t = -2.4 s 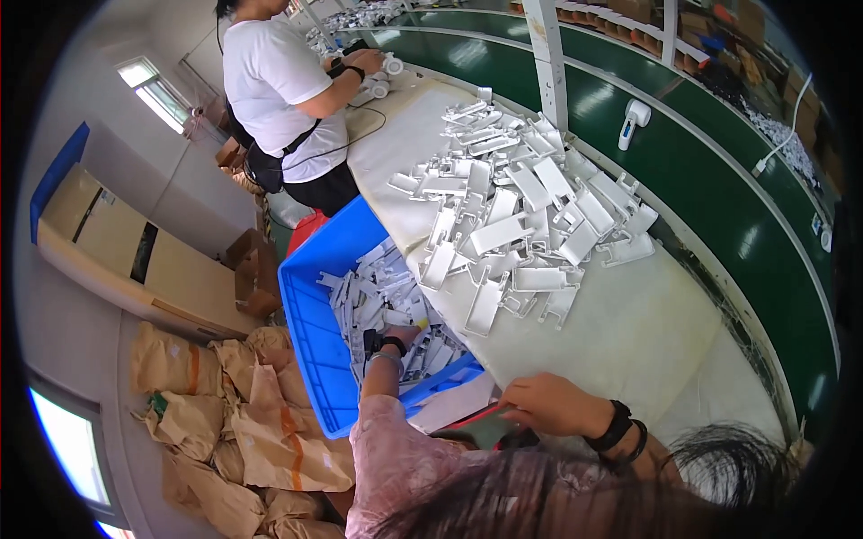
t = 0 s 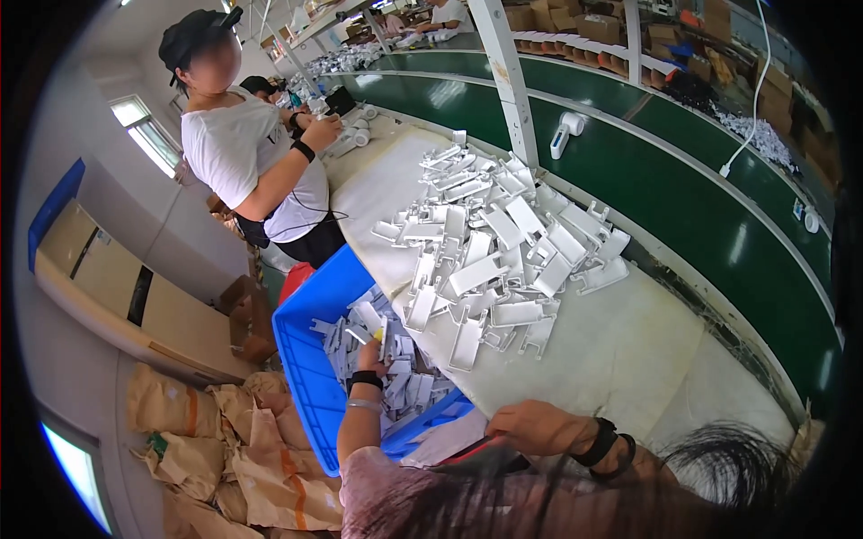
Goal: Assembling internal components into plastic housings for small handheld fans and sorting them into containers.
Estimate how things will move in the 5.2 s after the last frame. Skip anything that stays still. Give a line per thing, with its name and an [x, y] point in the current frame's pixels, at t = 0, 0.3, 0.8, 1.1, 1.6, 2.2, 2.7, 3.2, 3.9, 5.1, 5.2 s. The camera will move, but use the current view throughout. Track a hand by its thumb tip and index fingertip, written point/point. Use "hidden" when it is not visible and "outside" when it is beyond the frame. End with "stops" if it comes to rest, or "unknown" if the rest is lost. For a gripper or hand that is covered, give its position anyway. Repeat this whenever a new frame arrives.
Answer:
bunch of white plastic housings: [367, 323] [353, 259] [407, 259] [407, 259] [407, 259] [407, 259] [407, 259] hidden hidden hidden hidden
bunch of white plastic housings: hidden hidden hidden hidden hidden [385, 323] [368, 328] [381, 227] [423, 220] stops
left hand: [381, 336]/[385, 335] [361, 273]/[361, 264] [359, 319]/[357, 325] [390, 336]/[382, 343] [385, 325]/[382, 333] [393, 327]/[390, 329] [360, 336]/[361, 333] [367, 227]/[372, 220] [393, 359]/[388, 353] [433, 383]/[435, 371] [423, 366]/[424, 363]
right hand: [494, 444]/[493, 434] [496, 446]/[491, 440] [496, 448]/[493, 439] [494, 438]/[499, 433] [484, 407]/[505, 419] [489, 404]/[503, 417] [487, 405]/[500, 415] [488, 402]/[501, 411] stops

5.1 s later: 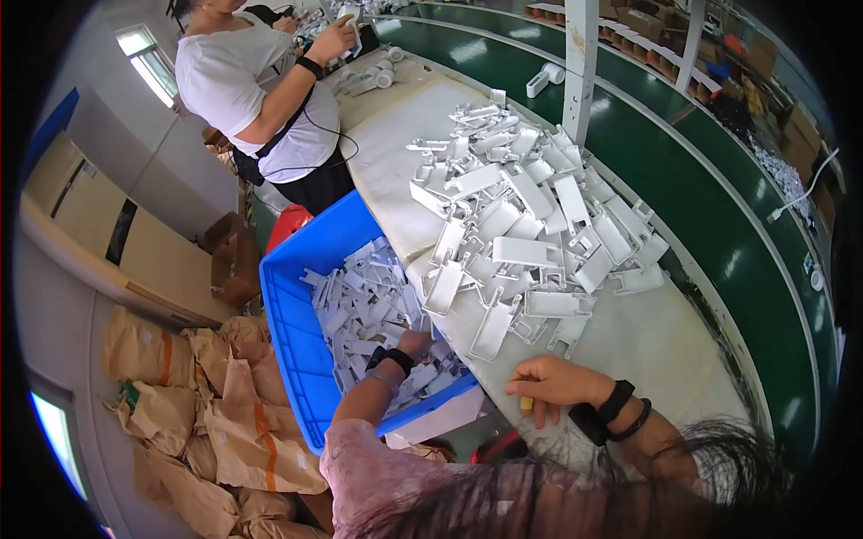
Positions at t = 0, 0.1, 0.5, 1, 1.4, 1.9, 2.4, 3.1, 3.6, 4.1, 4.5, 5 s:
bunch of white plastic housings: hidden [417, 330] [361, 206] [433, 166] stops
bunch of white plastic housings: hidden hidden hidden hidden hidden hidden hidden hidden hidden hidden [427, 369] [355, 220]
left hand: [430, 352]/[434, 339] [425, 333]/[425, 330] [372, 222]/[378, 216] [390, 184]/[381, 170] [340, 270]/[344, 271] [398, 352]/[391, 347] [417, 389]/[403, 379] [424, 339]/[415, 332] [430, 383]/[423, 360] [431, 391]/[430, 356] [430, 383]/[426, 364] [375, 239]/[378, 223]

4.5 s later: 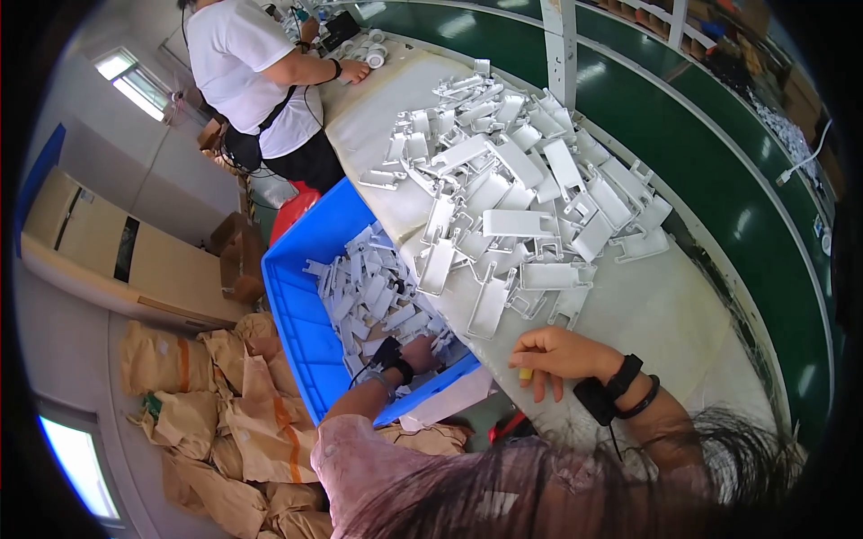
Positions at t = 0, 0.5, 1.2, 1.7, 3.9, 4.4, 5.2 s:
bunch of white plastic housings: [437, 348] [346, 206] [458, 143] [458, 143] hidden hidden hidden
bunch of white plastic housings: hidden hidden hidden hidden [347, 171] [470, 140] [470, 140]
left hand: [441, 362]/[436, 343] [369, 222]/[370, 206] [370, 225]/[363, 223] [431, 303]/[419, 290] [344, 183]/[348, 162] [446, 113]/[436, 96] [368, 341]/[351, 345]
right hand: [516, 361]/[519, 370] [519, 358]/[519, 366] [521, 354]/[521, 365] [520, 356]/[520, 366] [518, 353]/[513, 363] [519, 349]/[515, 360] [528, 347]/[525, 360]

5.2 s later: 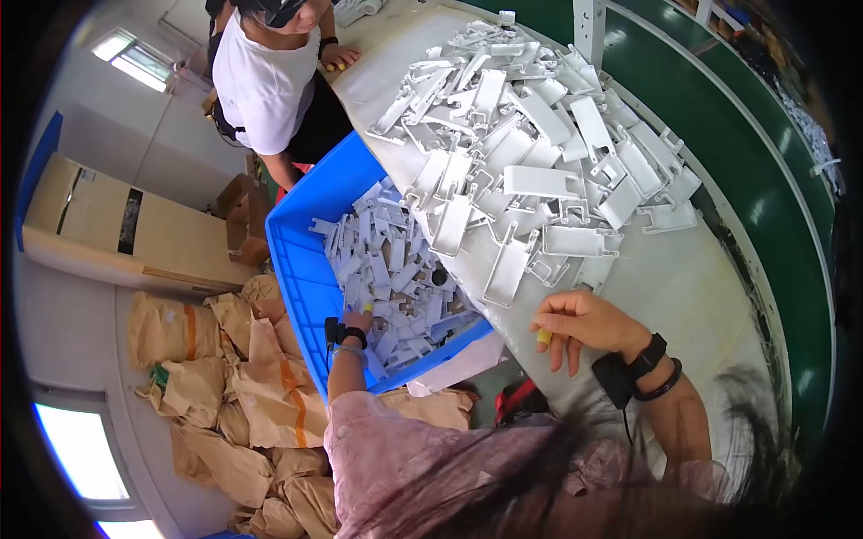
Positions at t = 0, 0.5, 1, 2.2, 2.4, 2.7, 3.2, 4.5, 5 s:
bunch of white plastic housings: hidden hidden hidden hidden [399, 329] [365, 275] [413, 60] [478, 86] [478, 86]
left hand: [367, 308]/[350, 313] [387, 327]/[382, 333] [399, 323]/[395, 328] [423, 347]/[422, 323] [407, 339]/[407, 322] [362, 280]/[363, 263] [397, 69]/[396, 65] [383, 322]/[369, 325] [415, 317]/[407, 300]

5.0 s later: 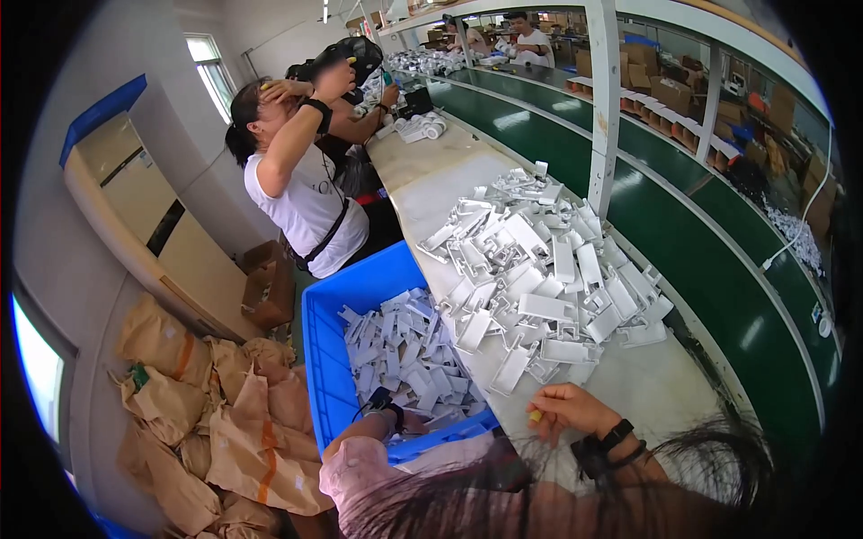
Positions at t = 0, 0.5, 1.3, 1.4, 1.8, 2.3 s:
bunch of white plastic housings: hidden hidden [579, 266] [588, 269] [574, 307] [574, 307]
left hand: [417, 415]/[413, 400] [419, 414]/[413, 398] [554, 296]/[553, 257] [561, 298]/[562, 258] [500, 291]/[496, 256] [418, 377]/[404, 379]

